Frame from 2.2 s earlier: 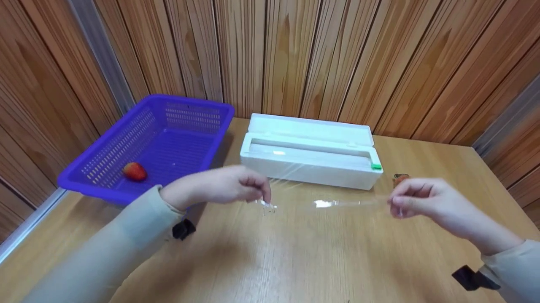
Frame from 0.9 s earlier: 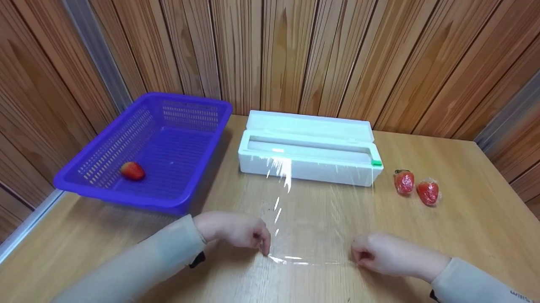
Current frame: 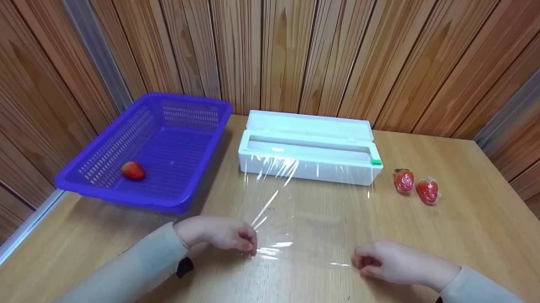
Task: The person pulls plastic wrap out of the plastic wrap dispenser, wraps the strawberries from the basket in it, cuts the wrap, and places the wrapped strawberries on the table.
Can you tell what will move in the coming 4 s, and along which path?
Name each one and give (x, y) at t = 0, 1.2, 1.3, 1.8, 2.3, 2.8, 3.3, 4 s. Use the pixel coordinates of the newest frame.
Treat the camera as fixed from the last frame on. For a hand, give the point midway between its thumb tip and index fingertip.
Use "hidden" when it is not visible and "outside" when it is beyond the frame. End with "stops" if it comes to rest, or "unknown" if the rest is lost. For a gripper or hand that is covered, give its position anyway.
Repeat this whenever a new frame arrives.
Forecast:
left hand: (256, 252) (317, 262) (315, 265) (307, 267) (304, 266) (295, 267) (256, 257) (183, 140)
right hand: (361, 272) (352, 270) (353, 270) (362, 270) (309, 249) (307, 258) stops

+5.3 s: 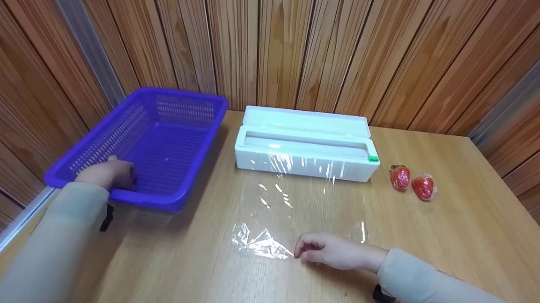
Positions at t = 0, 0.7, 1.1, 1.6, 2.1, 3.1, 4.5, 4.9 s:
red strawberry: hidden (176, 126) (299, 193) (313, 228) (310, 231) (311, 231) (305, 225) (305, 225)
clear plastic wrap sheet: hidden (302, 212) (305, 219) (305, 202) (305, 203) (304, 195) (302, 201) (303, 201)

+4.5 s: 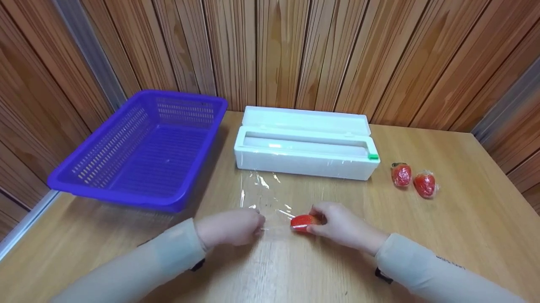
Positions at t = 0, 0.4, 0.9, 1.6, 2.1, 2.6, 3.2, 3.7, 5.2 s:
red strawberry: (305, 224) (305, 224) (304, 224) (309, 224) (310, 225) (310, 225) (307, 211) (306, 209) (311, 202)
clear plastic wrap sheet: (302, 200) (302, 200) (304, 200) (303, 193) (306, 193) (309, 194) (315, 192) (315, 189) (311, 186)
right hand: (310, 226) (311, 227) (310, 227) (314, 223) (359, 239) (372, 223) (315, 226) (311, 215) (315, 198)

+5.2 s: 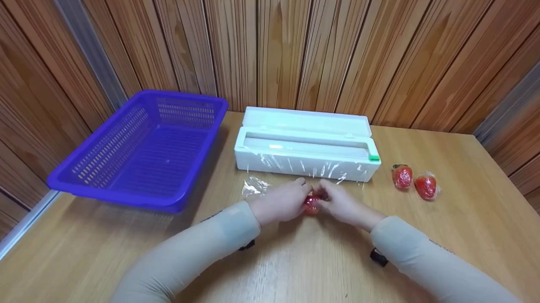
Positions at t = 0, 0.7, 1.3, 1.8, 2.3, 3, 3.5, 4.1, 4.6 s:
red strawberry: (311, 204) (313, 200) (313, 191) (315, 191) (313, 193) (314, 196) hidden hidden hidden
clear plastic wrap sheet: (311, 187) (313, 184) (312, 185) (314, 186) (323, 191) (325, 193) (328, 193) (313, 194) (313, 194)
left hand: (313, 200) (318, 195) (312, 190) (317, 190) (318, 194) (319, 195) (319, 193) (362, 180) (379, 170)
right hand: (315, 200) (320, 191) (312, 190) (316, 189) (339, 177) (365, 160) (365, 162) (366, 161) (372, 160)

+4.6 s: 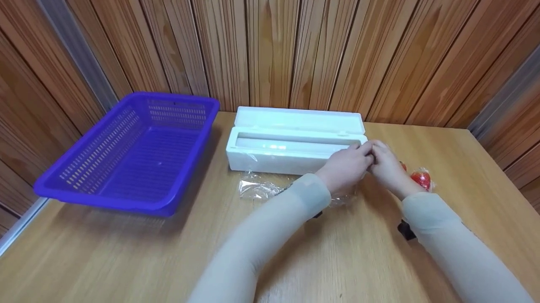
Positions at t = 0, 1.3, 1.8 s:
left hand: (373, 167) (335, 154) (275, 149)

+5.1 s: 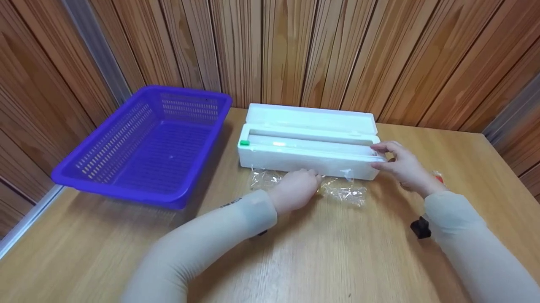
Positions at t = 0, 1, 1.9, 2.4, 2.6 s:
red strawberry: (316, 189) (316, 212) (314, 209) (316, 194) (317, 190)
clear plastic wrap sheet: (326, 189) (315, 197) (318, 197) (316, 190) (317, 187)
left hand: (322, 188) (320, 215) (315, 202) (312, 193) (310, 186)
right hand: (374, 155) (324, 219) (320, 209) (323, 195) (323, 188)

